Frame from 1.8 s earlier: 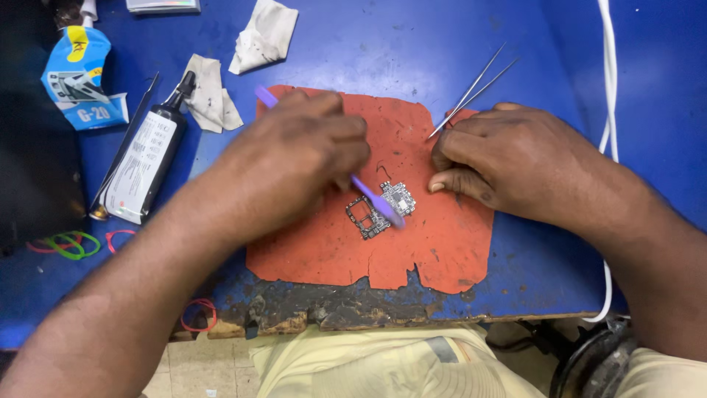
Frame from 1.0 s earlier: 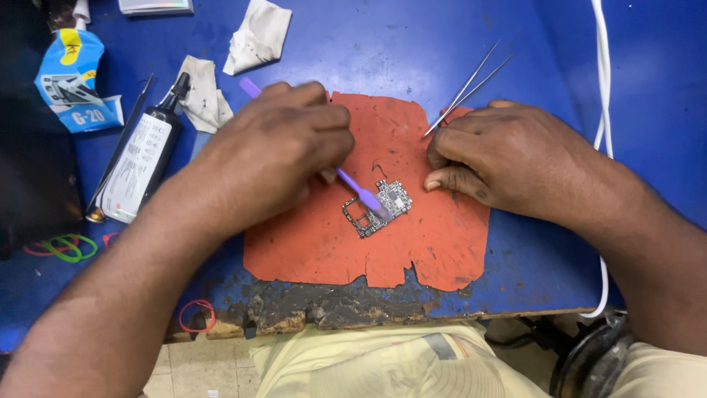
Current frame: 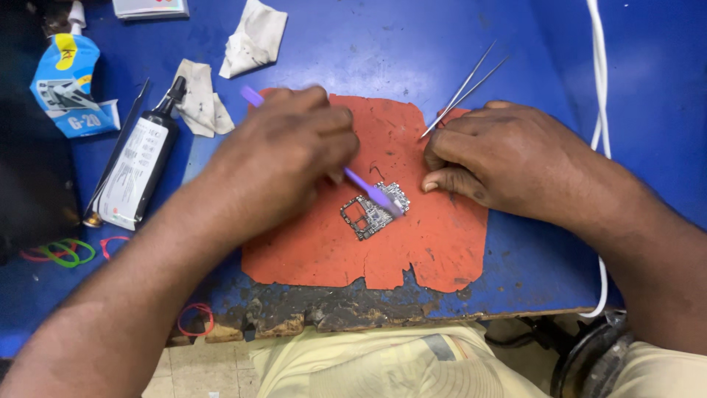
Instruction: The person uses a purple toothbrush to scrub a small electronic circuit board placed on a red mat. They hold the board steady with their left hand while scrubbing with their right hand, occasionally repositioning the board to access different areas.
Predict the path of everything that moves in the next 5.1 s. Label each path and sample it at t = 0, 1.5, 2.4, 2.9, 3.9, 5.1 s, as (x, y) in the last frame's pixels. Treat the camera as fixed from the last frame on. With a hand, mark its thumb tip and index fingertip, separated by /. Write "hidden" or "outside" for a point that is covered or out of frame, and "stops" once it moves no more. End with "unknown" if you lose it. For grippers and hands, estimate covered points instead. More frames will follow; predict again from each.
purple toothbrush: (359, 182) (373, 192) (374, 193) (366, 189) (364, 205) (364, 188)
left hand: (327, 170)/(331, 169) (359, 188)/(356, 179) (358, 184)/(357, 180) (349, 175)/(351, 173) (350, 190)/(343, 190) (348, 174)/(344, 173)

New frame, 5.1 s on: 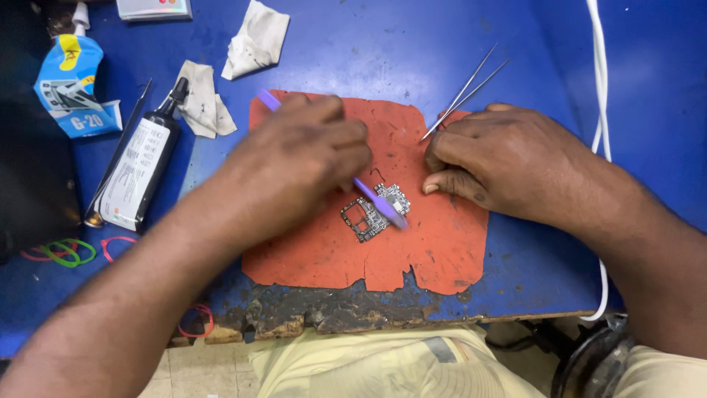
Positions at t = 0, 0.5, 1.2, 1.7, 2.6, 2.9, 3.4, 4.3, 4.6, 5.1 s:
purple toothbrush: (366, 190) (361, 173) (374, 187) (365, 174) (356, 190) (354, 190) (369, 212) (360, 171) (368, 175) (363, 171)
left hand: (350, 176)/(345, 174) (336, 158)/(334, 156) (359, 176)/(359, 170) (340, 163)/(341, 158) (330, 174)/(331, 172) (331, 174)/(330, 172) (356, 200)/(349, 196) (345, 162)/(344, 157) (356, 169)/(351, 160) (337, 154)/(339, 153)

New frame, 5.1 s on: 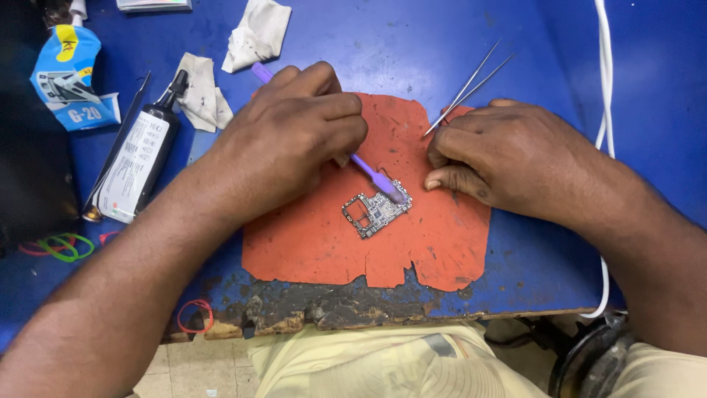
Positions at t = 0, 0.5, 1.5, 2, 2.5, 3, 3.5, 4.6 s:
purple toothbrush: (365, 167) (382, 190) (374, 203) (356, 187) (363, 200) (362, 190) (354, 174) (375, 192)
left hand: (339, 150)/(341, 149) (366, 183)/(365, 175) (358, 187)/(355, 187) (335, 172)/(335, 169) (345, 182)/(351, 179) (345, 174)/(345, 171) (332, 164)/(334, 162) (358, 178)/(359, 175)

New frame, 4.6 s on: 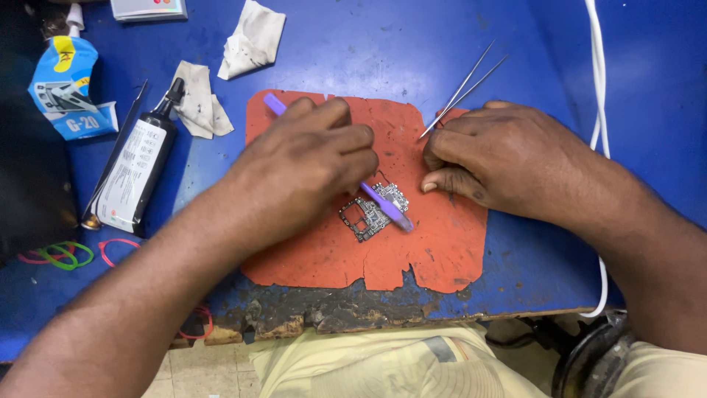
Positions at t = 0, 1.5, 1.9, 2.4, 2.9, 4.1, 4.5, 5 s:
purple toothbrush: (372, 195) (372, 191) (374, 193) (372, 183) (359, 170) (355, 192) (349, 182) (360, 200)
left hand: (355, 181)/(355, 178) (358, 186)/(357, 179) (357, 187)/(359, 176) (358, 170)/(353, 165) (330, 155)/(333, 152) (339, 173)/(335, 173) (324, 166)/(321, 169) (344, 185)/(341, 182)

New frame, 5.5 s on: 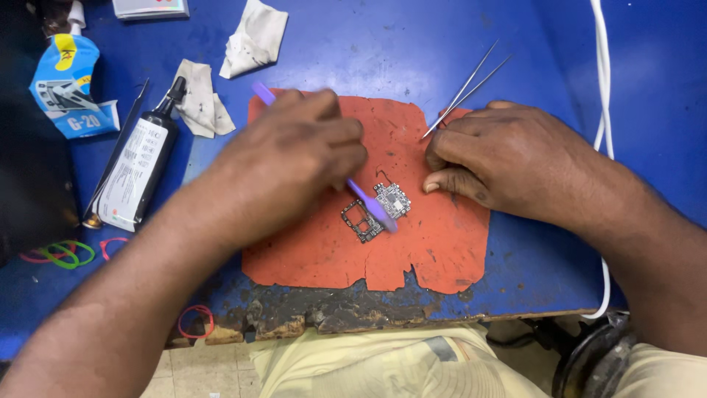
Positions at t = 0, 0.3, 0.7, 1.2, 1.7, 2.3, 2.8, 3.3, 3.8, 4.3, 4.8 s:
purple toothbrush: (359, 192) (357, 189) (363, 203) (356, 188) (354, 178) (356, 173) (372, 192) (363, 176) (361, 177) (369, 186) (356, 172)
left hand: (345, 176)/(340, 175) (343, 170)/(334, 172) (350, 190)/(348, 185) (339, 170)/(332, 170) (331, 161)/(325, 165) (334, 157)/(332, 155) (356, 179)/(356, 173) (345, 159)/(342, 159) (338, 163)/(340, 161) (350, 174)/(351, 170) (327, 157)/(333, 153)

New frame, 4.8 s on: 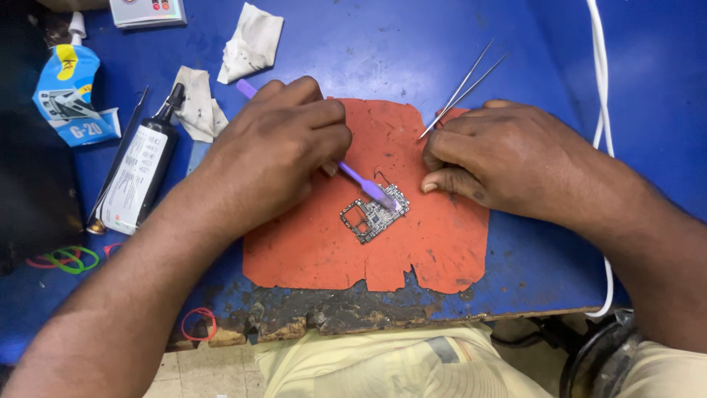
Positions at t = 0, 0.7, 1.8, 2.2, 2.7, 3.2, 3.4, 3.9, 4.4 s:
purple toothbrush: (353, 176) (355, 176) (373, 203) (358, 182) (373, 199) (362, 176) (361, 178) (372, 204) (351, 189)
left hand: (324, 161)/(330, 158) (327, 166)/(328, 164) (357, 189)/(357, 186) (334, 168)/(331, 171) (361, 189)/(355, 186) (347, 160)/(341, 160) (343, 164)/(338, 162) (354, 192)/(350, 194) (325, 176)/(325, 176)

